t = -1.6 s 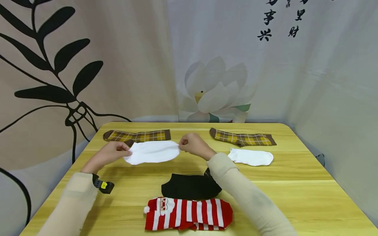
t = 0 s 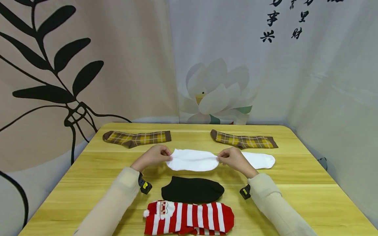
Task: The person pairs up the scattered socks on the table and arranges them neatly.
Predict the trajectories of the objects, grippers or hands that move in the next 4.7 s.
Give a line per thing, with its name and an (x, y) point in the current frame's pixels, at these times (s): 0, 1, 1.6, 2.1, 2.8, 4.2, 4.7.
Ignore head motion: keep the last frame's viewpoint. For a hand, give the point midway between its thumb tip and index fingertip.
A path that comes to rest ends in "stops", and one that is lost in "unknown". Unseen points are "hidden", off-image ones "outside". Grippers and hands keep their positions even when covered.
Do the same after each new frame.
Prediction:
white ankle sock: (193, 161) (195, 167) (197, 168) (196, 167) (193, 166) stops
left hand: (168, 158) (171, 164) (171, 165) (172, 161) (193, 154) (218, 153) (225, 153)
right hand: (213, 159) (214, 164) (213, 164) (215, 164) (228, 162) (273, 156) (277, 156)

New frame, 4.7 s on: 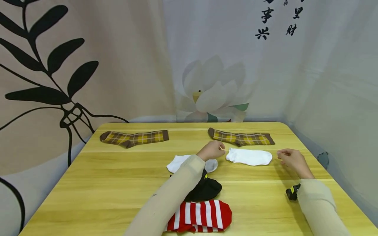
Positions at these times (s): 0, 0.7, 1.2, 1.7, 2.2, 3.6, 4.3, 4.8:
white ankle sock: (249, 157) (249, 157) (248, 158) (248, 158) (248, 160) (251, 156) (248, 155) (239, 155)
left hand: (222, 150) (225, 158) (222, 158) (222, 158) (221, 158) (221, 155) (218, 153) (209, 154)
right hand: (273, 152) (265, 156) (264, 160) (264, 162) (265, 162) (269, 155) (266, 154) (257, 153)

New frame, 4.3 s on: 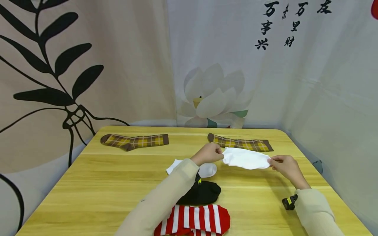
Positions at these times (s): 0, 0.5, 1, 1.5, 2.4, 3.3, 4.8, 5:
white ankle sock: (246, 159) (238, 158) (226, 159) (209, 159) (191, 165) (192, 166) (193, 166) (184, 163)
left hand: (217, 158) (209, 158) (196, 161) (180, 163) (165, 167) (166, 171) (165, 170) (162, 167)
right hand: (264, 160) (256, 158) (244, 158) (229, 159) (211, 162) (209, 166) (208, 166) (208, 160)

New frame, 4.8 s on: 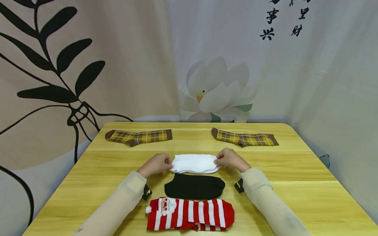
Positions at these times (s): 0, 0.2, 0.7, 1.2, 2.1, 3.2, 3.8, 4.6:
white ankle sock: (195, 163) (186, 161) stops
left hand: (168, 166) (166, 163) (141, 146) (113, 138) (104, 137) (106, 139) (106, 143) (108, 143)
right hand: (211, 162) (212, 156) (200, 137) (185, 127) (176, 131) (166, 139) (166, 140) (170, 136)

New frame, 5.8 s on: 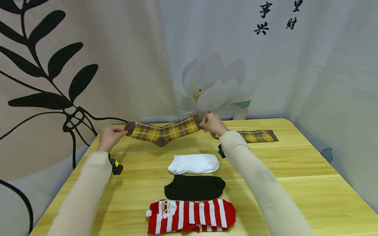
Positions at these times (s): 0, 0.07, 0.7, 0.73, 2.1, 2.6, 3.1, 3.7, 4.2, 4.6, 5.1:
yellow and brown plaid sock: (164, 134) (167, 133) (188, 136) (188, 136) (197, 143) (198, 143) (204, 144) stops
left hand: (123, 131) (125, 131) (148, 129) (149, 130) (158, 144) (157, 144) (156, 138) (176, 124) (199, 123) (207, 124) (211, 132)
right hand: (198, 127) (200, 127) (221, 132) (222, 132) (226, 147) (226, 146) (230, 144) (248, 135) (267, 134) (271, 137) (264, 138)

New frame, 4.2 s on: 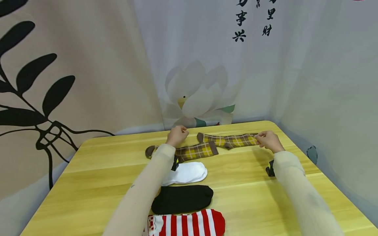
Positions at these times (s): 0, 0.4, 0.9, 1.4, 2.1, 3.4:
yellow and brown plaid sock: (229, 142) (229, 142) (232, 139) (231, 138) (233, 139) (225, 134)
left hand: (185, 130) (193, 131) (198, 138) (196, 139) (196, 137) (189, 124)
right hand: (252, 137) (256, 140) (250, 141) (249, 145) (252, 142) (255, 131)

